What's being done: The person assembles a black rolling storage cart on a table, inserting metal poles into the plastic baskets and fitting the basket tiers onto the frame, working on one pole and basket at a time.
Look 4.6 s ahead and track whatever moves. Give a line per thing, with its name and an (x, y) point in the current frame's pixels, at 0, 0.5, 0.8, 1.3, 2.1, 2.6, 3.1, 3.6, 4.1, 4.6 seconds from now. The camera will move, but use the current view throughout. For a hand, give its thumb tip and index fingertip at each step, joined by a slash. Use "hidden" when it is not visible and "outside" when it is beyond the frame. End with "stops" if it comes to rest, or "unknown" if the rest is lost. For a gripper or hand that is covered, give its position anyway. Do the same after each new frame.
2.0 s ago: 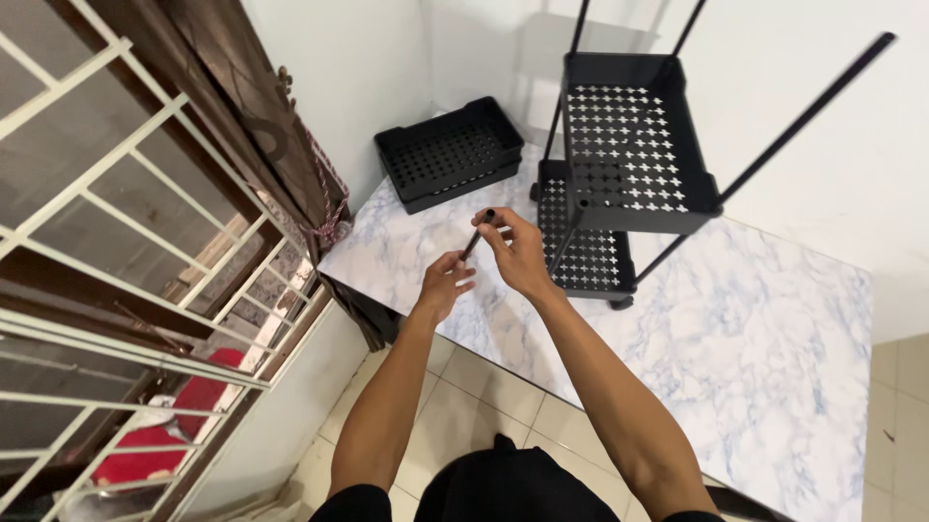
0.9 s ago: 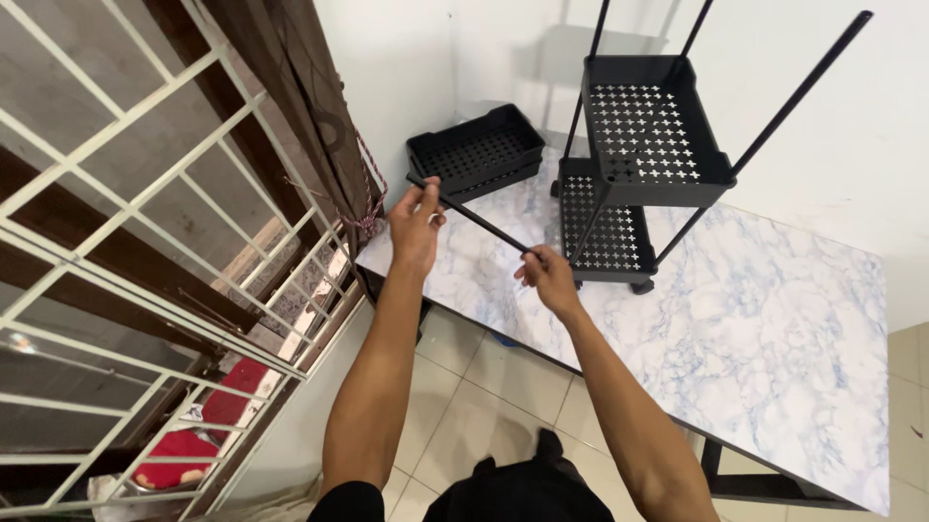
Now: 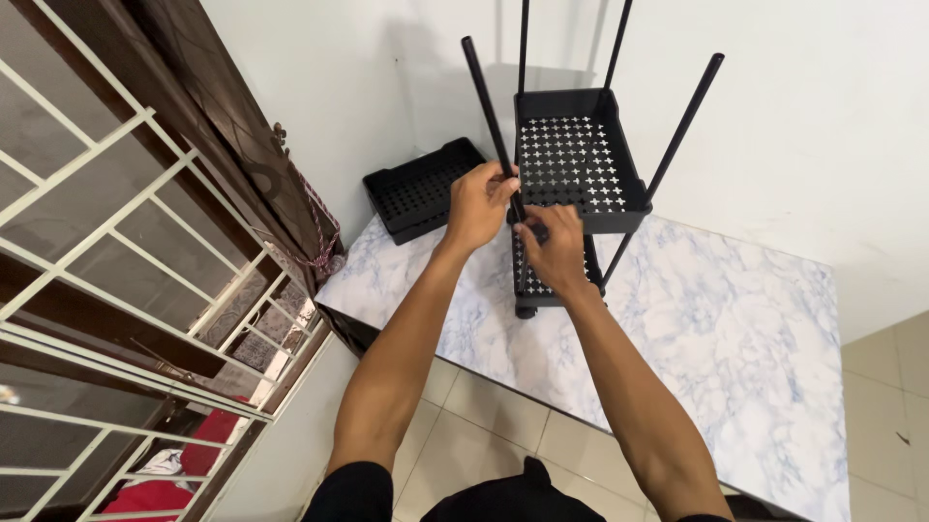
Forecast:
black metal pole: (493, 130) (511, 115) (526, 120) (540, 131) stops
left hand: (517, 182)/(514, 173) (530, 168)/(527, 158) (540, 173)/(537, 161) (541, 179)/(543, 167) (550, 167)/(548, 155) (549, 168)/(546, 156) (551, 164)/(548, 150) (553, 162)/(548, 145) (554, 158)/(546, 129) (552, 158)/(550, 141)
right hand: (517, 228)/(525, 208) (547, 208)/(535, 198) (556, 207)/(543, 205) (537, 204)/(531, 192) (532, 206)/(537, 189) (534, 203)/(537, 193) stops

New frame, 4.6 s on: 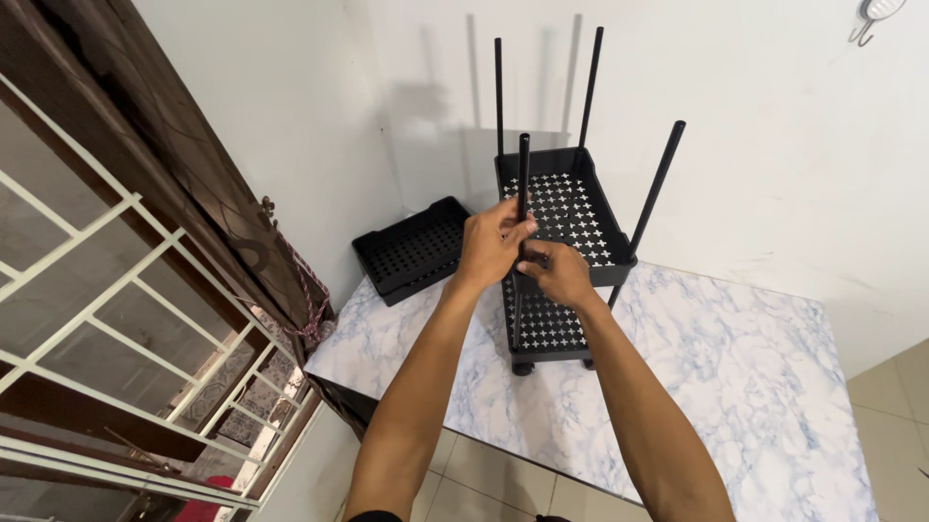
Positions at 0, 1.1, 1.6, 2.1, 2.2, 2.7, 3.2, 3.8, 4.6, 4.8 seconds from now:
black metal pole: (523, 200) (520, 202) (506, 201) (507, 200) (507, 199) (505, 200) (507, 203) (507, 204) (500, 205) (496, 202)
left hand: (534, 222)/(531, 207) (533, 226)/(527, 208) (519, 218)/(518, 197) (518, 217)/(516, 205) (522, 216)/(513, 205) (517, 216)/(512, 200) (517, 217)/(512, 200) (514, 215)/(510, 199) (508, 228)/(500, 213) (512, 256)/(501, 243)
right hand: (521, 269)/(523, 258) (512, 262)/(508, 248) (504, 257)/(503, 248) (506, 259)/(507, 253) (505, 260)/(503, 251) (504, 260)/(508, 254) (506, 262)/(509, 256) (505, 264)/(510, 258) (507, 254)/(507, 232) (507, 236)/(508, 214)

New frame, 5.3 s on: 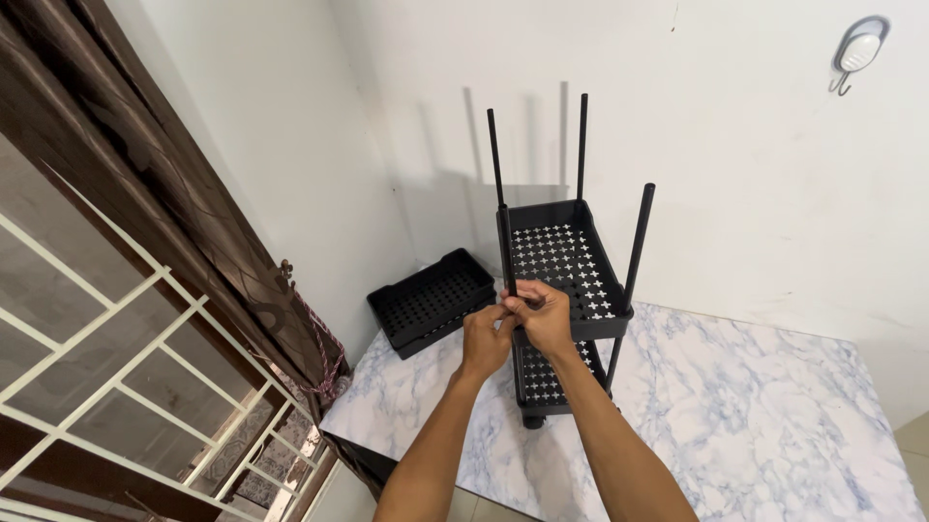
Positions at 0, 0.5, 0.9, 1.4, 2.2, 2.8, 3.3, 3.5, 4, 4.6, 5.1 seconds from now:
left hand: (515, 314)/(517, 310) (519, 316)/(515, 315) (523, 326)/(513, 309) (523, 322)/(515, 320) (520, 325)/(517, 307) (523, 264)/(508, 242) (523, 257)/(518, 243) (523, 254)/(513, 244) (525, 251)/(521, 241) (524, 319)/(520, 307) (536, 320)/(532, 319)
right hand: (508, 298)/(508, 284) (510, 301)/(505, 293) (513, 302)/(507, 284) (510, 305)/(505, 294) (510, 307)/(506, 297) (517, 325)/(509, 317) (513, 320)/(510, 311) (514, 321)/(509, 313) (515, 321)/(518, 316) (581, 342)/(590, 332) (622, 351)/(622, 347)

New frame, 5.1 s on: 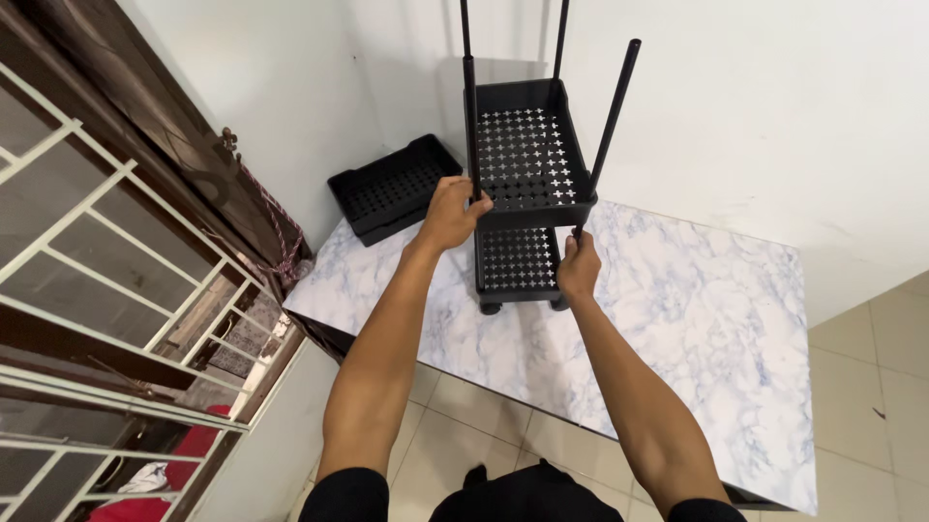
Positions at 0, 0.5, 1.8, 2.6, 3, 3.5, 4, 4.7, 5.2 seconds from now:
black metal pole: (473, 133) (526, 98) (467, 195) (463, 204) (468, 197) (467, 193) (475, 184) (478, 221) (483, 232)
black rolling cart frame: (527, 165) (555, 165) (556, 206) (551, 216) (555, 214) (557, 214) (560, 202) (561, 230) (565, 238)
left hand: (488, 205)/(484, 204) (547, 188)/(538, 187) (517, 204)/(525, 218) (511, 210)/(519, 225) (518, 203)/(526, 219) (517, 199)/(527, 215) (518, 192)/(529, 203) (534, 249)/(541, 237) (415, 237)/(443, 236)
right hand: (572, 239)/(573, 236) (626, 206)/(624, 203) (596, 149)/(592, 147) (586, 158)/(578, 149) (570, 166)/(571, 140) (608, 156)/(606, 140) (554, 203)/(545, 173) (531, 193)/(547, 181) (549, 200)/(537, 170)

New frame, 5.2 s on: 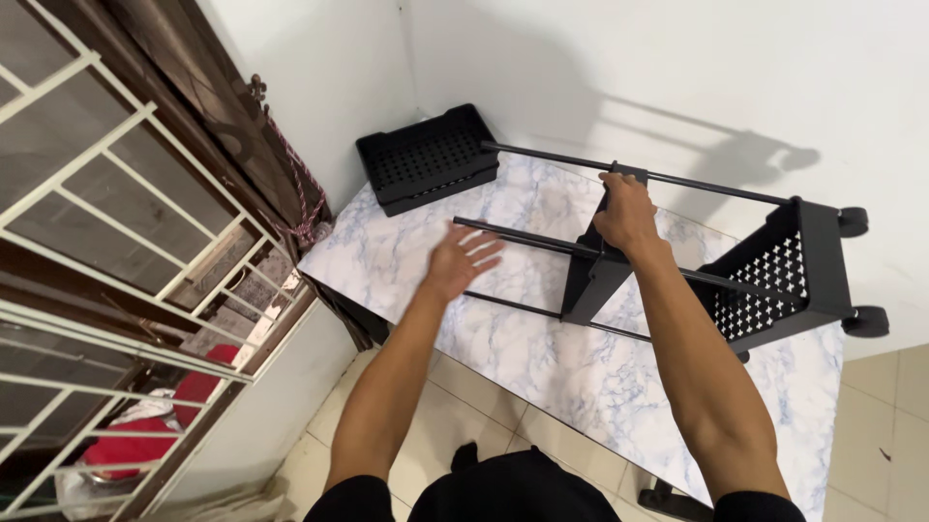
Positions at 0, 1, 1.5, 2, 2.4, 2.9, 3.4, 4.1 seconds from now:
black metal pole: (525, 236) (516, 259) (503, 262) stops
black rolling cart frame: (613, 255) (592, 253) (587, 255) (590, 244) stops
black perforated plastic basket: (427, 154) (427, 154) (427, 154) (427, 154) (427, 154) (427, 154) (423, 150) (372, 149)
left hand: (452, 222)/(482, 225) (458, 257)/(469, 254) (439, 250)/(451, 254) (362, 268)/(371, 273) (349, 269)/(357, 273) (385, 232)/(382, 212) (391, 222)/(393, 213) (391, 184)/(384, 172)
right hand: (608, 214)/(603, 177) (584, 213)/(578, 188) (557, 191)/(559, 180) (406, 317)/(406, 316) (421, 278)/(424, 280) (425, 230)/(422, 215) (424, 227)/(416, 200) (421, 186)/(419, 182)

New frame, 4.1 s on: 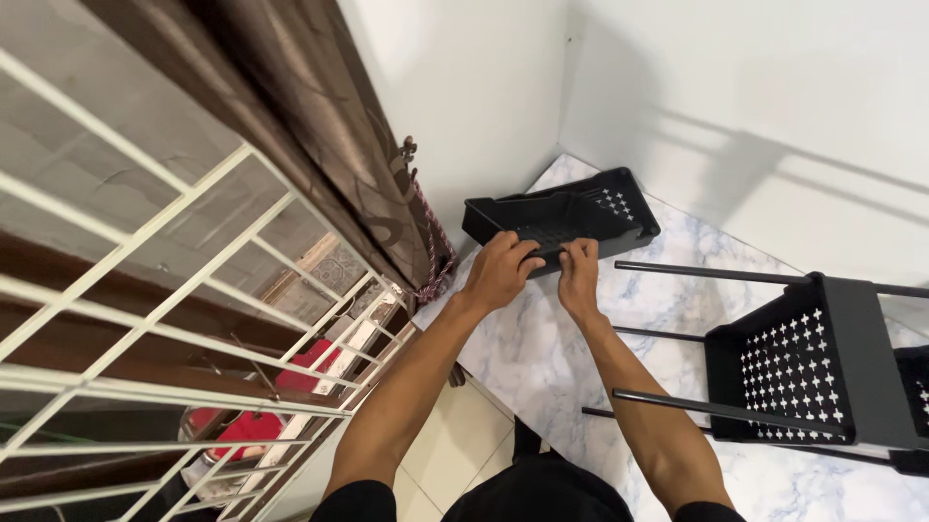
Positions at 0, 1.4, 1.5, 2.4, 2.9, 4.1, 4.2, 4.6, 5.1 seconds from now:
black perforated plastic basket: (534, 226) (498, 293) (496, 294) (485, 317) (510, 324) (496, 320) (497, 317) (500, 323) (509, 341)
left hand: (543, 261)/(536, 245) (445, 348)/(436, 319) (448, 353)/(435, 322) (428, 329)/(464, 302) (458, 313)/(488, 301) (448, 299)/(446, 281) (442, 297)/(443, 278) (412, 289)/(445, 274) (391, 267)/(439, 280)
right hand: (564, 252)/(562, 247) (537, 355)/(547, 320) (536, 353)/(545, 318) (539, 363)/(528, 354) (536, 375)/(491, 388) (560, 365)/(563, 323) (560, 361)/(565, 320) (575, 351)/(572, 317) (592, 345)/(582, 320)

